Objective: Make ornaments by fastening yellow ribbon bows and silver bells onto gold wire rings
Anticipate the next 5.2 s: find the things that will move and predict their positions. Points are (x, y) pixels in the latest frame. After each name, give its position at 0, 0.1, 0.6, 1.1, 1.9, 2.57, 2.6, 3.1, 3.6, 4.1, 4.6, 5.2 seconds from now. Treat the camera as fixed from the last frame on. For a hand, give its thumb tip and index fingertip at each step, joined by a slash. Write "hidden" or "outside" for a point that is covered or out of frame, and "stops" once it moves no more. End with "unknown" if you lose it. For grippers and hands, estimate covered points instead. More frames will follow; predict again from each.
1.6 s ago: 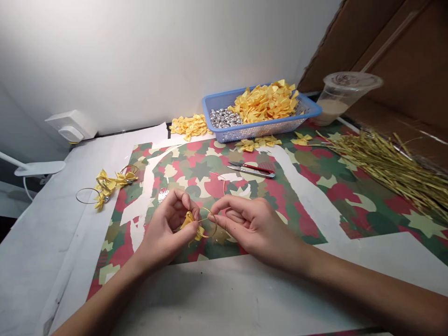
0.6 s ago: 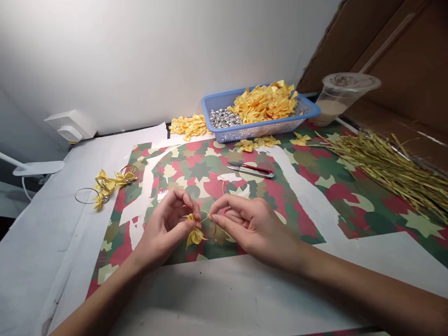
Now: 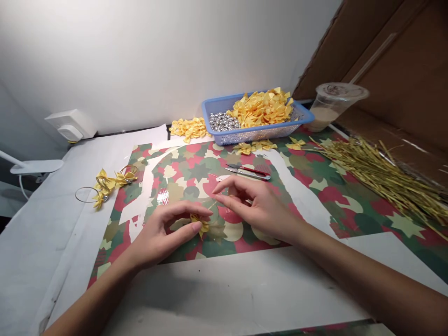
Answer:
gold ring ornament with yellow bow and bell: (202, 226) (208, 231) (208, 239) (208, 238) (207, 231) (209, 233) (210, 233) (210, 236) stops
red and silver thread snips: (249, 172) (249, 172) (249, 172) (244, 171) (234, 193) (231, 217) (230, 217) (224, 222) (223, 229) stops
thin gold wire tie: (211, 206) (213, 207) (218, 211) (214, 217) (206, 217) (207, 218) (207, 218) (208, 220) stops
left hand: (202, 222)/(212, 218) (204, 224)/(210, 220) (207, 224)/(213, 229) (207, 230)/(218, 218) (209, 228)/(216, 205) (207, 229)/(215, 205) (206, 229)/(215, 205) (208, 231)/(217, 207) stops
right hand: (218, 197)/(215, 199) (218, 195)/(216, 198) (217, 192)/(213, 194) (245, 175)/(251, 173) (240, 192)/(233, 197) (234, 221)/(238, 222) (234, 222)/(237, 223) (228, 224)/(234, 225) (230, 232)/(231, 231) stops

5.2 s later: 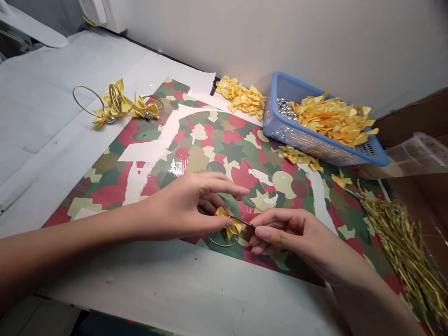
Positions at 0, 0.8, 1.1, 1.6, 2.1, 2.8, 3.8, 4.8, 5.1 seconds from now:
gold ring ornament with yellow bow and bell: (228, 226) (232, 214) (244, 234) (242, 228) (255, 233) (249, 225) (268, 222) (249, 228) (255, 227)
red and silver thread snips: (249, 224) (282, 182) (319, 186) stops
thin gold wire tie: (232, 207) (246, 202) stops
left hand: (231, 218)/(252, 196) (217, 205)/(260, 185) (231, 212)/(279, 217) (222, 212)/(263, 213) (238, 231)/(257, 202) (241, 217)/(246, 205) (255, 210)/(250, 184) (249, 228)/(238, 218) (251, 216)/(239, 219)
right hand: (252, 229)/(249, 232) (281, 186)/(280, 177) (254, 214)/(236, 205) (247, 229)/(246, 212) (252, 229)/(248, 216) (257, 222)/(249, 215) (290, 205)/(279, 202) (252, 218)/(249, 212) (263, 212)/(259, 203)

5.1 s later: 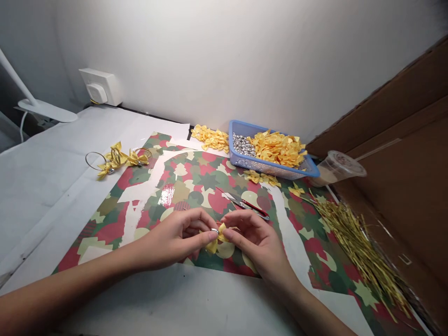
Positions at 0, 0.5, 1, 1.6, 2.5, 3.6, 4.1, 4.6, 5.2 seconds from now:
gold ring ornament with yellow bow and bell: (217, 238) (219, 236) (218, 243) (214, 228) (213, 238) (116, 154) stops
left hand: (218, 232)/(214, 236) (217, 232)/(215, 235) (217, 235)/(208, 244) (218, 226)/(214, 206) (221, 243)/(209, 234) (86, 74)/(91, 85) unknown
right hand: (225, 228)/(226, 223) (224, 230)/(225, 234) (224, 238)/(225, 240) (216, 244)/(223, 235) (220, 233)/(222, 241) (248, 209)/(236, 208) (249, 202)/(239, 204) (245, 203)/(234, 205) (245, 200)/(237, 202)

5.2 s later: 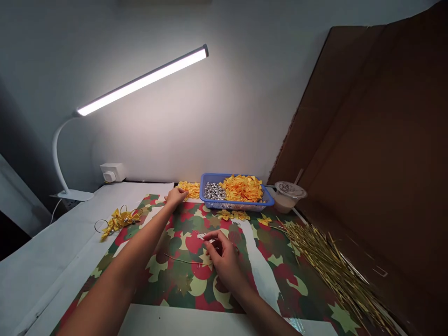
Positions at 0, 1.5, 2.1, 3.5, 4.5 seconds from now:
yellow ribbon bow: hidden (205, 236) (198, 239) hidden (179, 323)
thin gold wire tie: (184, 260) (184, 260) (184, 260) (184, 260) (172, 249)
right hand: (205, 239)/(204, 241) (212, 232)/(209, 238) (205, 251)/(195, 241) (203, 236)/(205, 237) (157, 240)/(161, 244)

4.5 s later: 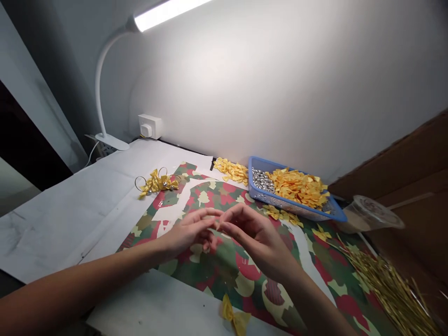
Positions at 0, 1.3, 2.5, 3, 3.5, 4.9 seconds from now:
thin gold wire tie: (218, 227) (219, 225) (221, 220) (217, 220) (214, 216) (222, 225)
left hand: (220, 218)/(224, 219) (214, 233)/(222, 243) (212, 212)/(215, 223) (214, 217)/(211, 220) (213, 210)/(209, 206) (225, 230)/(222, 223)
right hand: (223, 221)/(224, 226) (220, 229)/(225, 217) (222, 231)/(227, 226) (214, 226)/(224, 220) (215, 226)/(223, 222) (221, 230)/(232, 224)

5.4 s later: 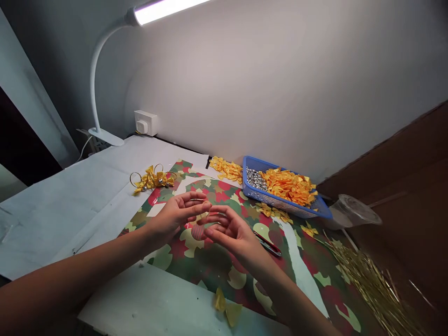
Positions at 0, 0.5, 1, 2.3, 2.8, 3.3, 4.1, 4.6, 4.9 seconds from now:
thin gold wire tie: (206, 216) (209, 212) (212, 210) (220, 219) (221, 218) (221, 218) (217, 222) stops
left hand: (211, 205)/(205, 199) (212, 203)/(203, 197) (211, 203)/(203, 197) (220, 224)/(216, 213) (219, 220)/(219, 219) (218, 218)/(216, 218) (218, 225)/(212, 207) (215, 217)/(209, 204) (215, 218)/(209, 204)
right hand: (207, 229)/(207, 212) (212, 219)/(213, 221) (218, 220)/(217, 225) (223, 220)/(223, 225) (225, 220)/(224, 226) (228, 224)/(225, 224) (220, 223)/(219, 232) (223, 226)/(222, 231) (223, 228)/(222, 231)

